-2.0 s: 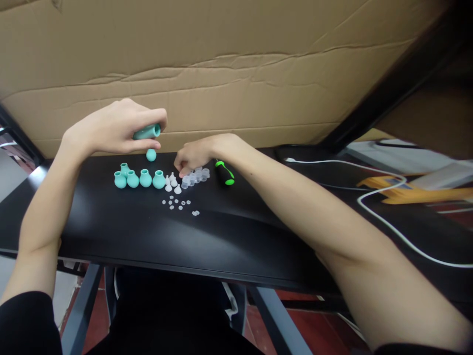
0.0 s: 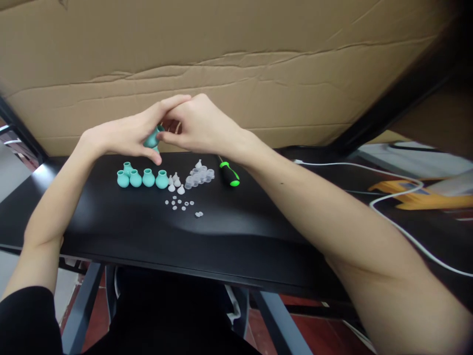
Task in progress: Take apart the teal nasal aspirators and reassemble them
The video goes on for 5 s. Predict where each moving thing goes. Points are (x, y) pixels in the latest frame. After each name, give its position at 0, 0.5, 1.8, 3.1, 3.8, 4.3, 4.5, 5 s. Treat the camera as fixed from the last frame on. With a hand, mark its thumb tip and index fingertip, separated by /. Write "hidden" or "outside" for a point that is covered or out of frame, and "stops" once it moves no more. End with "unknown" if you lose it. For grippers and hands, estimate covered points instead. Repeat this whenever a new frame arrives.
teal aspirator bulb: (152, 138) (148, 167) (138, 169) stops
teal aspirator bulb: hidden hidden (158, 155) (132, 99) (137, 111) (128, 102) (128, 104) (136, 112)
clear plastic chamber: hidden hidden hidden (155, 74) (157, 100) (150, 85) (151, 88) (159, 101)
white nozzle tip: hidden (150, 140) hidden (182, 71) (168, 94) (157, 109) (171, 155) (170, 176)
left hand: (166, 165)/(185, 99) (133, 164)/(151, 136) (129, 160)/(145, 128) (175, 95)/(161, 78) (149, 114)/(167, 92) (143, 104)/(150, 85) (141, 105)/(150, 87) (139, 115)/(159, 101)
right hand: (158, 137)/(158, 138) (153, 163)/(144, 162) (156, 146)/(158, 145) (208, 32)/(176, 105) (153, 90)/(165, 113) (160, 112)/(163, 115) (173, 152)/(172, 156) (170, 173)/(169, 174)

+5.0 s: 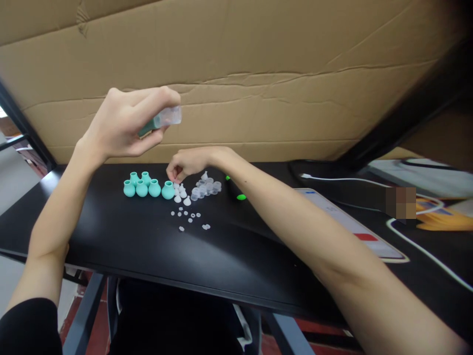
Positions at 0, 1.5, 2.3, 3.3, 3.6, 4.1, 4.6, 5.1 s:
teal aspirator bulb: (148, 126) (151, 129) (143, 119) (143, 127) (147, 130) (133, 120) (155, 122) (158, 200)
clear plastic chamber: (170, 116) (171, 126) (158, 113) hidden hidden (145, 116) (174, 117) hidden
left hand: (151, 129)/(170, 117) (167, 134)/(158, 130) (153, 125)/(147, 123) (143, 129)/(135, 130) (148, 130)/(138, 132) (141, 119)/(131, 126) (172, 115)/(153, 131) (166, 198)/(159, 202)
right hand: (177, 183)/(175, 184) (176, 183)/(175, 187) (154, 126)/(147, 116) (155, 121)/(154, 131) (156, 123)/(157, 129) (150, 111)/(139, 114) (194, 98)/(177, 129) (175, 193)/(174, 205)

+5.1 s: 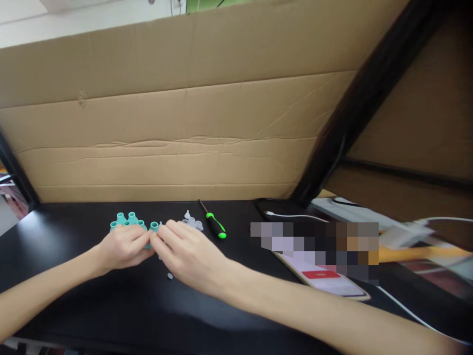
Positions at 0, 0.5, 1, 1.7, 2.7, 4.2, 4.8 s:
teal aspirator bulb: (147, 246) hidden hidden hidden (148, 262) (143, 265) (148, 270)
clear plastic chamber: hidden hidden hidden (150, 272) (157, 261) hidden (178, 205)
left hand: (155, 244)/(148, 247) (143, 279)/(148, 274) (145, 275)/(152, 269) (147, 275)/(146, 264) (159, 268)/(146, 257) (158, 276)/(147, 267) (153, 280)/(152, 277)
right hand: (163, 239)/(162, 251) (160, 296)/(151, 298) (167, 289)/(155, 286) (178, 260)/(183, 262) (156, 269)/(170, 266) (165, 253)/(158, 250) (176, 218)/(175, 211)

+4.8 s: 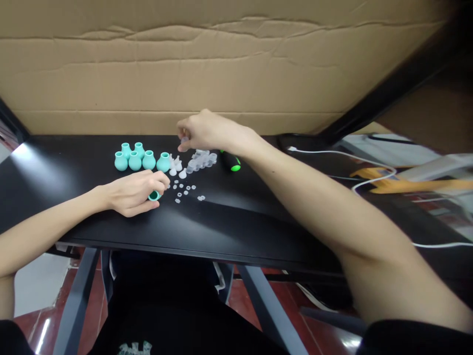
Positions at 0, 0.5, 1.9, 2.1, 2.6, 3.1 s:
teal aspirator bulb: (154, 194) (158, 196) (153, 180) (148, 181) (153, 113) (152, 151)
clear plastic chamber: (185, 135) hidden hidden hidden (184, 154) hidden
left hand: (158, 203)/(158, 200) (160, 202)/(162, 199) (166, 196)/(158, 157) (163, 193)/(154, 157) (153, 164)/(148, 137) (161, 201)/(171, 196)
right hand: (182, 148)/(181, 141) (181, 156)/(183, 151) (166, 178)/(160, 180) (167, 173)/(158, 182) (150, 110)/(152, 118) (147, 146)/(151, 148)

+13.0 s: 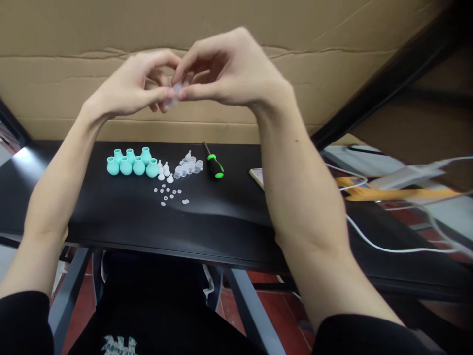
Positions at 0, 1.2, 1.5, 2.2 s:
clear plastic chamber: (174, 95) (153, 180) (155, 187) (165, 179)
small translucent valve disc: (186, 201) (186, 201) (186, 201) (173, 176)
left hand: (188, 100)/(185, 85) (156, 185)/(157, 181) (155, 192)/(162, 188) (165, 185)/(162, 178)
right hand: (170, 102)/(176, 91) (190, 194)/(183, 195) (189, 201)/(185, 204) (175, 178)/(173, 180)

